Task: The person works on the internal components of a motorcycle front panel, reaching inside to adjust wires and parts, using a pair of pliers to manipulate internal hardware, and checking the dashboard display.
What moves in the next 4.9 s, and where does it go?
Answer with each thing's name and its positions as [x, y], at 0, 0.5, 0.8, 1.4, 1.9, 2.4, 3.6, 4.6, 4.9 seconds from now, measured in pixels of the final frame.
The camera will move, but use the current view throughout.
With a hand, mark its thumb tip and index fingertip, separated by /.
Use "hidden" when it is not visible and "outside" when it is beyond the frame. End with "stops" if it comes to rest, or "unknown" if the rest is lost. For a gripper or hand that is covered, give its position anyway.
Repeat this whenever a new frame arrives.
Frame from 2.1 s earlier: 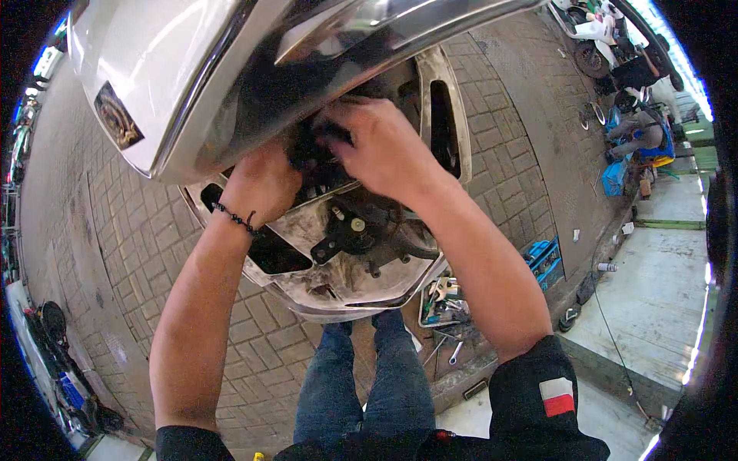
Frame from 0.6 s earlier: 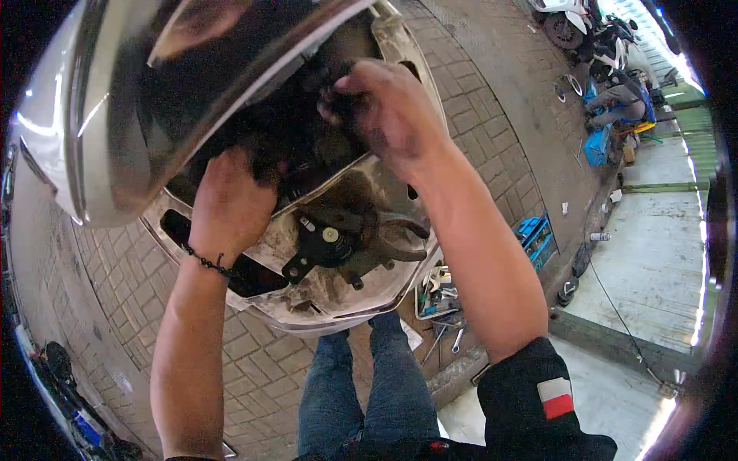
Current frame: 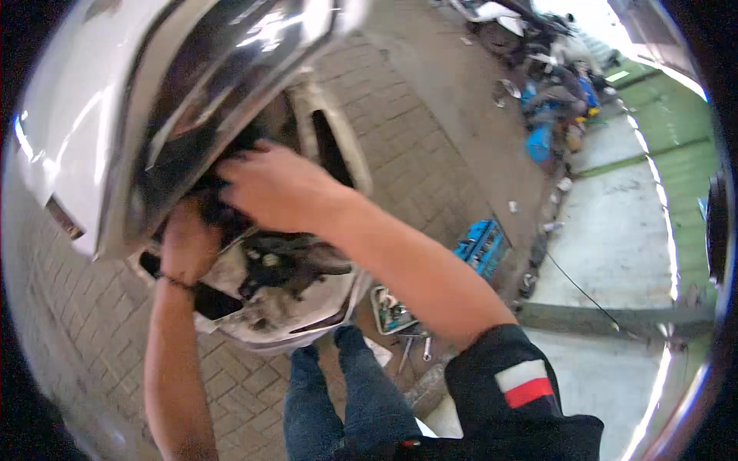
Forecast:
black wiring harness: [214, 203] [209, 190] [209, 198] [216, 202] [217, 206] [227, 212] [235, 196] stops
left hand: [215, 217]/[207, 198] [208, 217]/[208, 200] [218, 223]/[207, 201] [217, 224]/[216, 209] [226, 220]/[216, 214] [224, 230]/[219, 209] [241, 215]/[222, 212] [224, 215]/[213, 202] [221, 219]/[211, 188]
right hand: [246, 203]/[246, 197] [244, 208]/[250, 201] [240, 209]/[246, 204] [247, 214]/[252, 203] [245, 200]/[247, 189] [258, 215]/[257, 204] [243, 182]/[254, 177] [251, 163]/[244, 153] [239, 176]/[231, 156]

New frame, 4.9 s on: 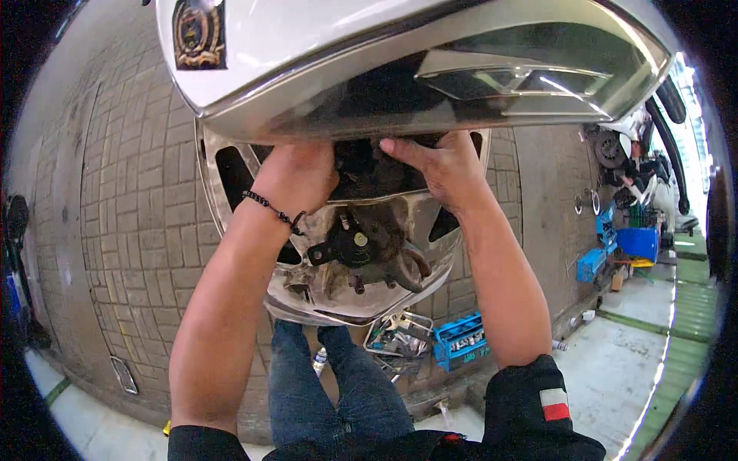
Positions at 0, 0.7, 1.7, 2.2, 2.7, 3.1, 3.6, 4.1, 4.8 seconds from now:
black wiring harness: [352, 156] [344, 136] [337, 134] stops
left hand: [320, 166]/[327, 130] [330, 154]/[328, 127] [327, 155]/[322, 141] [316, 147]/[316, 137] [339, 152]/[340, 135] [338, 149]/[339, 133] [334, 151]/[335, 131] [329, 153]/[335, 138] [317, 149]/[317, 135]
right hand: [386, 142]/[385, 118] [373, 148]/[363, 125] [367, 149]/[356, 129] [361, 150]/[353, 129] [359, 146]/[355, 126] [365, 144]/[356, 121] [362, 144]/[355, 121] [364, 144]/[354, 120] [372, 144]/[363, 126]

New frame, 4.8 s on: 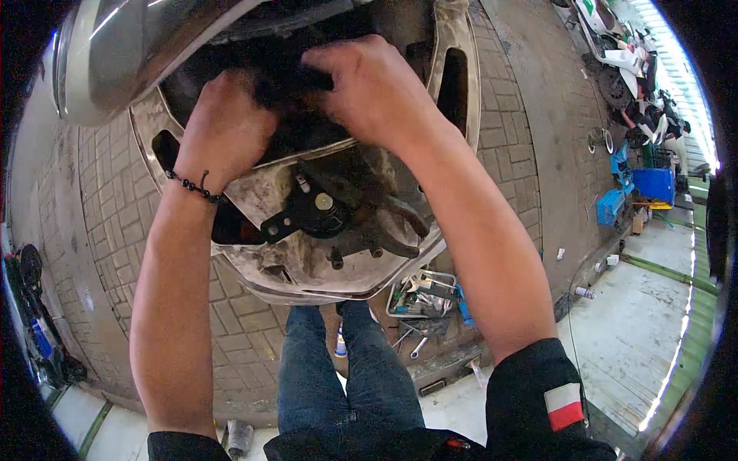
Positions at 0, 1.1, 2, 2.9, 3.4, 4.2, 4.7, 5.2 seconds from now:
left hand: [265, 107]/[264, 92] [276, 100]/[280, 87] [283, 98]/[274, 80] [269, 107]/[259, 99] [267, 108]/[263, 98] [268, 104]/[263, 95] [258, 113]/[265, 99] [272, 109]/[272, 93]
right hand: [325, 85]/[312, 68] [312, 91]/[291, 69] [305, 114]/[313, 105] [303, 118]/[302, 103] [301, 119]/[301, 102] [305, 119]/[306, 99] [293, 121]/[294, 102] [297, 119]/[293, 102]

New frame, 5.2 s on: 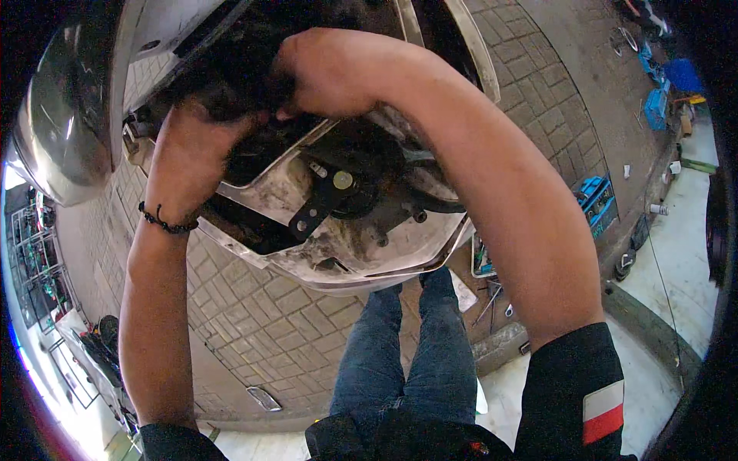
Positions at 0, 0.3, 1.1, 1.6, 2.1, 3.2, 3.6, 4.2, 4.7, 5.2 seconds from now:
dark rusty pliers: [393, 169] [393, 169] [390, 170] [425, 164] [350, 182] [326, 127] [317, 120] [382, 94] [346, 67] [325, 73]
black wiring harness: [258, 98] [257, 97] [247, 110] [290, 128] [288, 140] [299, 148] [300, 152] [304, 146] [299, 143] [295, 138]
left hand: [260, 113]/[257, 100] [256, 115]/[253, 101] [262, 117]/[258, 110] [280, 118]/[279, 104] [258, 142]/[286, 128] [296, 137]/[286, 117] [291, 127]/[285, 122] [292, 129]/[294, 131] [293, 129]/[282, 118] [298, 126]/[276, 107]
right hand: [293, 112]/[285, 98] [287, 112]/[282, 95] [437, 211]/[435, 161] [447, 236]/[430, 192] [379, 234]/[382, 231] [356, 162]/[350, 156] [325, 155]/[366, 152] [446, 100]/[445, 97] [393, 73]/[389, 60] [381, 80]/[382, 71]

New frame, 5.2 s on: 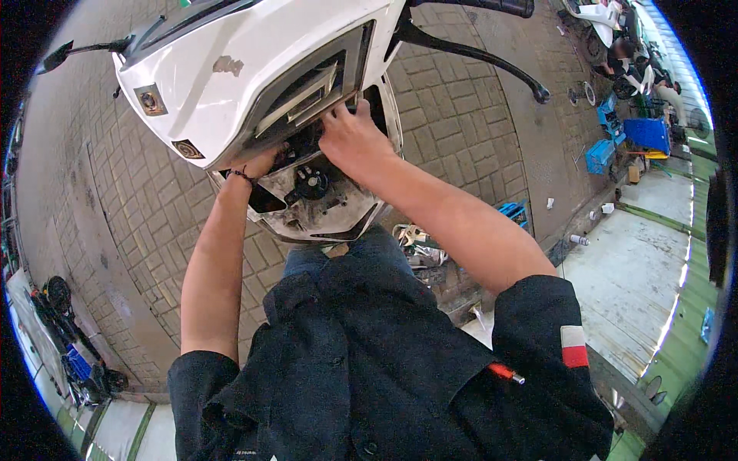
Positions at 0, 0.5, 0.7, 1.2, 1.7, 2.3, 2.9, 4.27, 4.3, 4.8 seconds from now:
dark rusty pliers: [315, 131] [304, 140] [302, 140] [315, 132] [314, 133] [316, 135] [320, 131] [332, 136] [340, 140] [328, 207]
left hand: [290, 146]/[277, 128] [286, 147]/[281, 130] [288, 151]/[279, 129] [289, 154]/[283, 133] [288, 153]/[281, 133] [283, 158]/[282, 142] [288, 150]/[278, 131] [287, 149]/[273, 137] [289, 147]/[275, 136] [286, 156]/[278, 146]
right hand: [338, 144]/[340, 137] [331, 141]/[332, 134] [326, 142]/[327, 136] [336, 122]/[336, 121] [334, 121]/[335, 120] [336, 126]/[338, 123] [344, 121]/[347, 120] [355, 137]/[356, 136] [362, 141]/[363, 140] [324, 237]/[323, 228]

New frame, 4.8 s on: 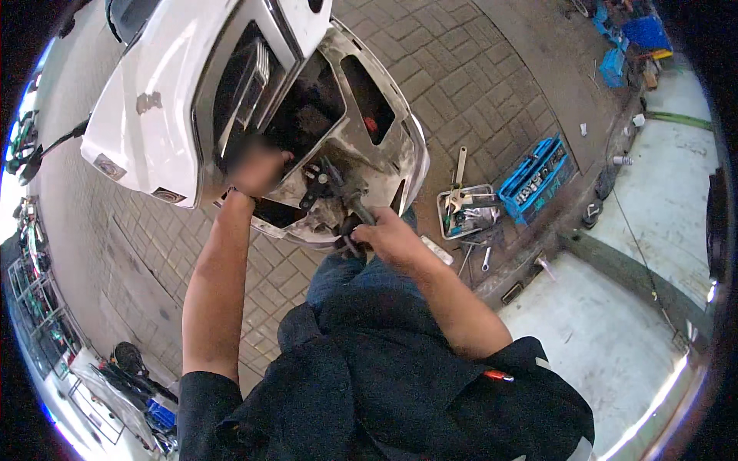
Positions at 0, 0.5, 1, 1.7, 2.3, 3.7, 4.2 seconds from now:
dark rusty pliers: [348, 201] [342, 202] [315, 180] [303, 163] stops
left hand: [290, 161]/[281, 154] [291, 148]/[285, 153] [285, 138]/[288, 143] [278, 139]/[281, 139] [288, 138]/[285, 139] [285, 135]/[293, 136] [286, 144]/[280, 133]
right hand: [354, 234]/[351, 224] [342, 237]/[336, 229] [322, 204]/[326, 212] [304, 180]/[320, 186] [308, 175]/[324, 183] stops

